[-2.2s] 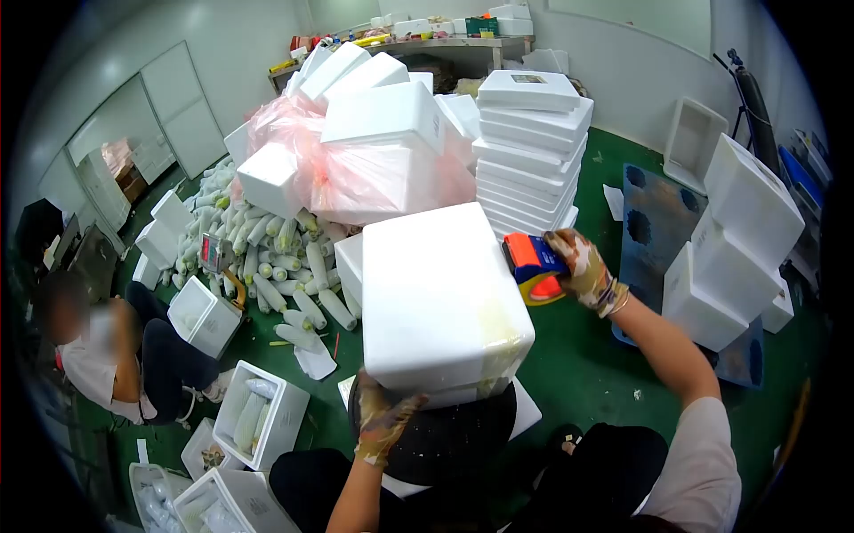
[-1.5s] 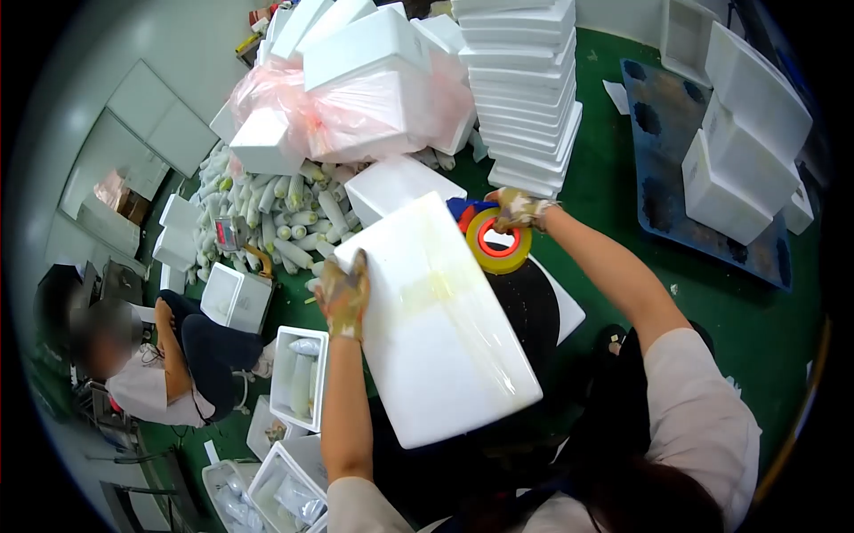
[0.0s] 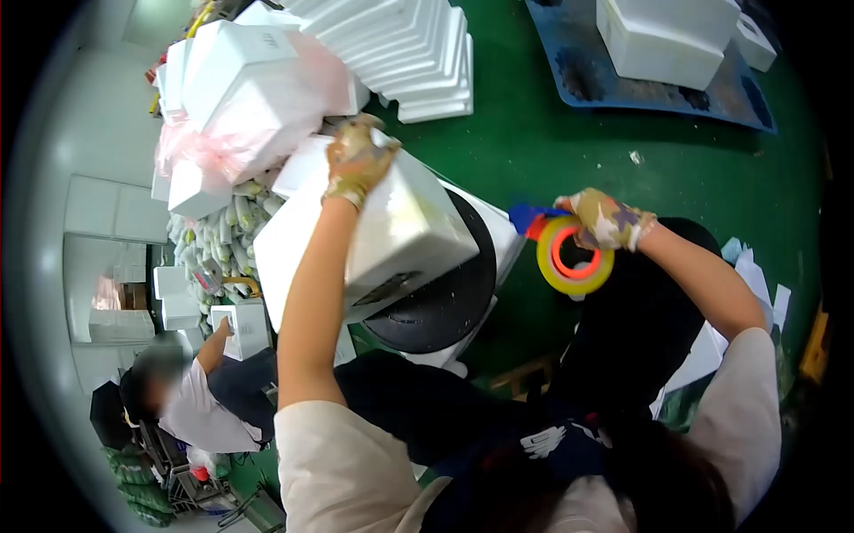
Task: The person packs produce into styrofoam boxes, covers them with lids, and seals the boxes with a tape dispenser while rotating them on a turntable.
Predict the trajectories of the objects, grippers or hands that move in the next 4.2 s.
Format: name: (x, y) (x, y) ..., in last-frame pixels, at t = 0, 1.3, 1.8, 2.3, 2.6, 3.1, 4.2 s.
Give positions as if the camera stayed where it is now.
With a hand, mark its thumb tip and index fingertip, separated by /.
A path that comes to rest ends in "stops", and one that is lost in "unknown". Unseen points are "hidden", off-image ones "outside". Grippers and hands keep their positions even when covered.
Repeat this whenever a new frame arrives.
tape dispenser with yellow tape roll: (567, 251) (598, 246) (566, 240) (475, 272) (493, 269) (512, 265) (329, 240)
taped styrofoam box with label: (367, 240) (346, 264) (356, 265) (354, 264) (351, 264) (348, 259) (328, 266)
left hand: (396, 142)/(375, 124) (455, 235)/(433, 228) (448, 244)/(443, 238) (420, 351)/(420, 346) (432, 310)/(435, 304) (467, 273)/(472, 266) (391, 336)/(394, 331)
right hand: (583, 236)/(562, 214) (599, 235)/(580, 205) (571, 234)/(541, 214) (481, 260)/(442, 232) (498, 259)/(458, 235) (504, 272)/(486, 267) (323, 246)/(326, 221)

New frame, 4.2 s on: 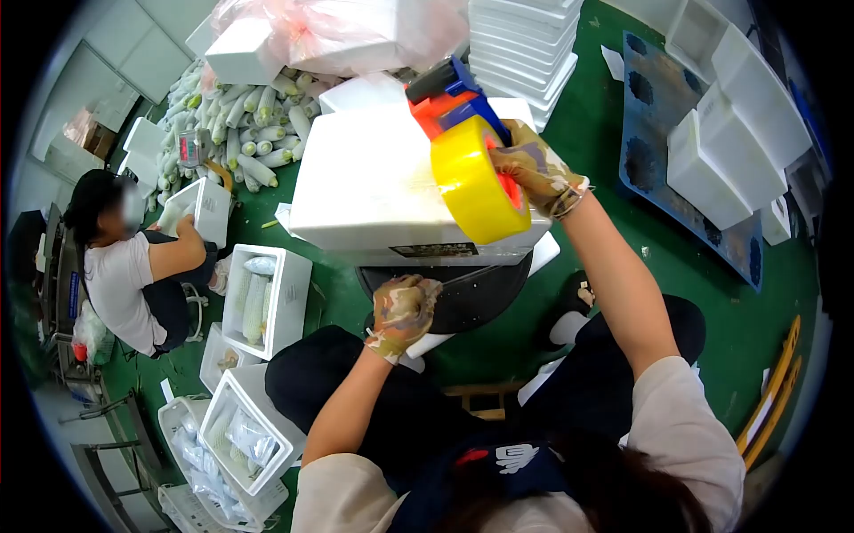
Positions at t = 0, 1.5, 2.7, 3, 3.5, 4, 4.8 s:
tape dispenser with yellow tape roll: (470, 157) (522, 106) (581, 191) (665, 260) (684, 281) (703, 240) (650, 192)
taped styrofoam box with label: (407, 187) (406, 189) (441, 177) (562, 166) (672, 176) (679, 156) (670, 116)
left hand: (427, 295)/(432, 291) (348, 324)/(352, 314) (361, 239)/(357, 231) (452, 164)/(444, 147) (630, 153)/(617, 125) (664, 158)/(634, 125) (241, 442)/(229, 452)
right hand: (471, 157)/(470, 138) (515, 90)/(486, 97) (563, 183)/(563, 163) (647, 247)/(644, 233) (682, 277)/(678, 262) (688, 223)/(689, 220) (653, 185)/(648, 183)

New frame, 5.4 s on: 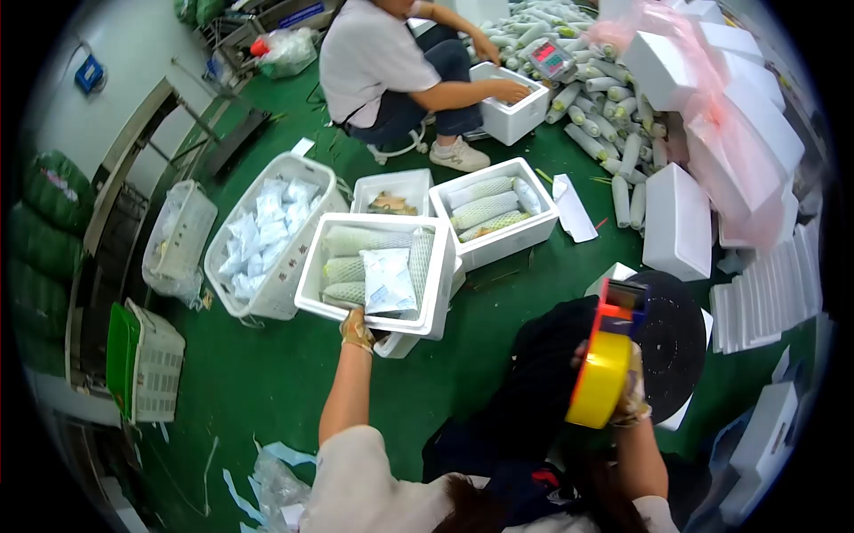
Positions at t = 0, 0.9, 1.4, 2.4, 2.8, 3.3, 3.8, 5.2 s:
tape dispenser with yellow tape roll: (604, 357) (732, 390) outside hidden (773, 327) (753, 372) (756, 368) (745, 385)
styrofoam box of netted produce: (378, 273) (698, 263) (683, 370) (749, 405) (680, 361) (687, 362) (688, 369) (695, 370)
styrofoam lid with label: outside outside outside (705, 521) (700, 354) (689, 354) (691, 356) (695, 362)
left hand: (358, 305)/(371, 296) (668, 210)/(654, 204) (716, 304)/(720, 284) (769, 374)/(773, 354) (692, 284)/(677, 271) (671, 269)/(658, 257) (666, 284)/(662, 244) (738, 332)/(730, 304)
right hand: (613, 344)/(594, 340) (727, 367)/(732, 349) outside/(675, 510) unknown

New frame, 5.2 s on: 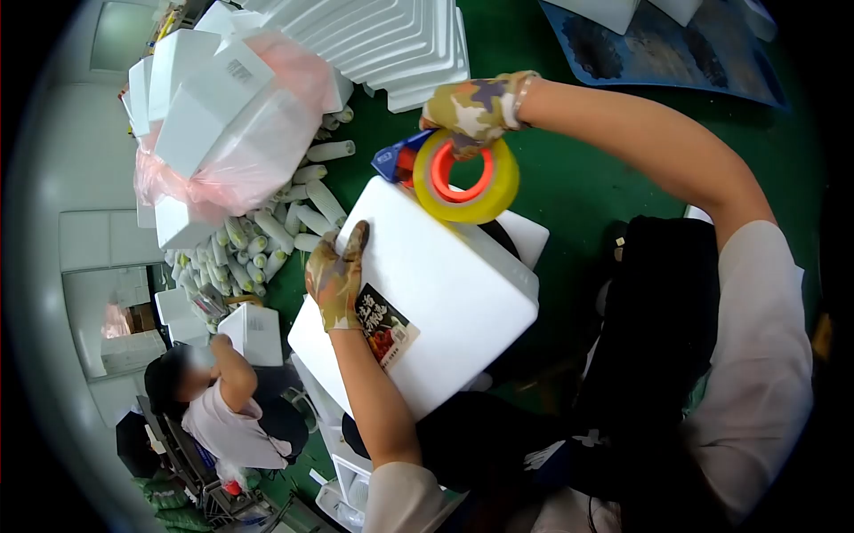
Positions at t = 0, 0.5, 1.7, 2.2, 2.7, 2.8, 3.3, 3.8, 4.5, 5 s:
tape dispenser with yellow tape roll: (456, 173) (459, 141) (568, 229) (570, 297) (488, 182) (526, 212) (641, 336) (640, 330) (644, 397) (544, 481)
styrofoam box of netted produce: (424, 300) (410, 314) (409, 310) (417, 334) (410, 326) (412, 323) (423, 322) (398, 299) (404, 321) (401, 335)
styrofoam lid with label: (414, 300) (401, 319) (404, 316) (400, 340) (399, 363) (402, 358) (397, 345) (364, 304) (371, 338) (371, 357)
left hand: (364, 227)/(336, 236) (340, 213)/(324, 225) (359, 196)/(346, 193) (351, 223)/(305, 201) (484, 410)/(450, 346) (483, 399)/(446, 339) (462, 220)/(428, 175) (303, 209)/(300, 209) (397, 277)/(377, 240) (398, 280)/(373, 245)
right hand: (468, 160)/(446, 138) (462, 127)/(464, 101) (594, 214)/(566, 170) (594, 283)/(586, 234) (511, 178)/(482, 125) (551, 204)/(515, 149) (662, 323)/(655, 284) (664, 318)/(649, 273) (671, 384)/(667, 346) (571, 470)/(562, 449)

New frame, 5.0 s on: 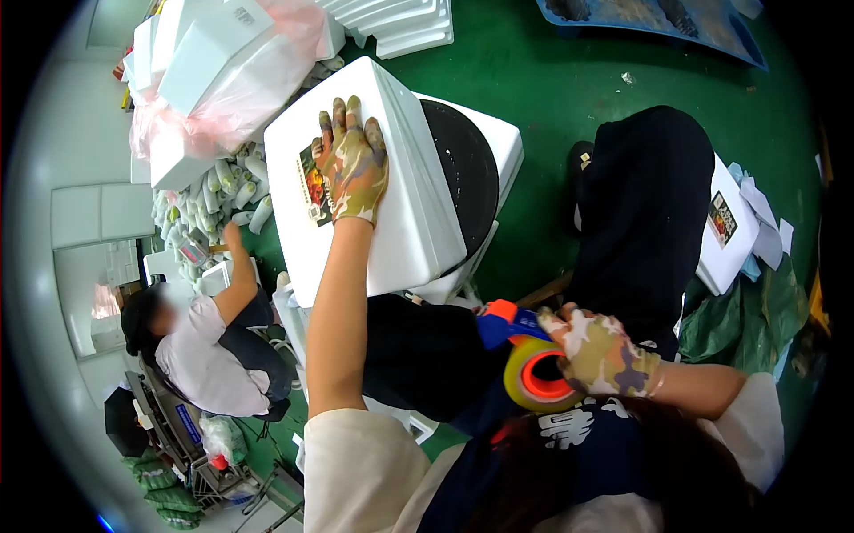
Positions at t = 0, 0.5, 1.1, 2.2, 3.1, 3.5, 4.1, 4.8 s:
tape dispenser with yellow tape roll: (534, 362) (476, 346) (510, 125) (391, 84) (418, 113) (436, 71) (446, 85) (488, 80)
styrofoam box of netted produce: (374, 189) (361, 190) (339, 196) (352, 192) (360, 197) (300, 186) (291, 167) (313, 176)
styrofoam lid with label: (340, 184) (349, 189) (328, 195) (349, 189) (344, 181) (367, 245) (333, 214) (377, 199)
left hand: (372, 125)/(353, 102) (355, 119)/(336, 104) (459, 264)/(449, 231) (304, 80)/(307, 94) (375, 289)/(363, 281) (272, 287)/(261, 278) (356, 142)/(338, 63) (213, 181)/(201, 169)
right hand: (565, 347)/(550, 316) (502, 331)/(480, 300) (533, 114)/(521, 71) (413, 64)/(366, 45) (441, 99)/(407, 79) (426, 66)/(408, 50) (457, 74)/(420, 59) (502, 68)/(465, 46)

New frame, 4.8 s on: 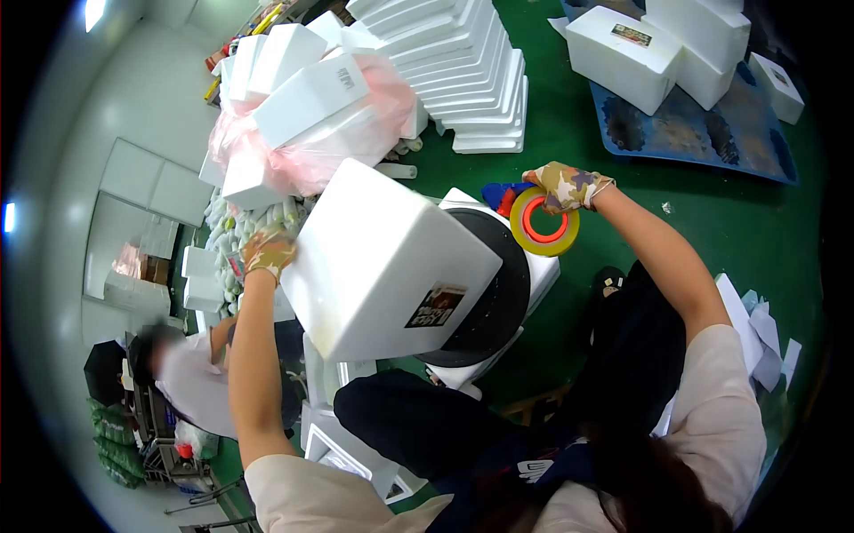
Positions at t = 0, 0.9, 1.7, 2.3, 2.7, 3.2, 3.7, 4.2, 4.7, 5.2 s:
tape dispenser with yellow tape roll: (538, 217) (600, 348) (588, 382) (526, 444) (507, 436) (502, 418) (418, 206) (435, 174) (443, 193) (601, 285)
styrofoam box of netted produce: (380, 260) (401, 279) (397, 271) (399, 301) (404, 291) (374, 307) (375, 266) (377, 273) (368, 254) (414, 280)
styrofoam lid with label: (427, 293) (429, 262) (436, 271) (442, 281) (445, 272) (429, 295) (423, 222) (424, 249) (413, 237) (447, 329)
left hand: (298, 236)/(287, 220) (370, 165)/(348, 170) (423, 287)/(419, 276) (397, 273)/(404, 251) (403, 270)/(405, 245) (381, 248)/(378, 227) (393, 354)/(360, 338) (297, 230)/(299, 255) (446, 335)/(458, 289) (443, 190)/(436, 184)
right hand: (551, 210)/(527, 182) (615, 335)/(606, 306) (606, 369)/(608, 351) (546, 442)/(552, 413) (528, 425)/(524, 402) (526, 407)/(507, 382) (448, 195)/(405, 171) (436, 163)/(419, 140) (453, 191)/(440, 172) (613, 282)/(592, 252)

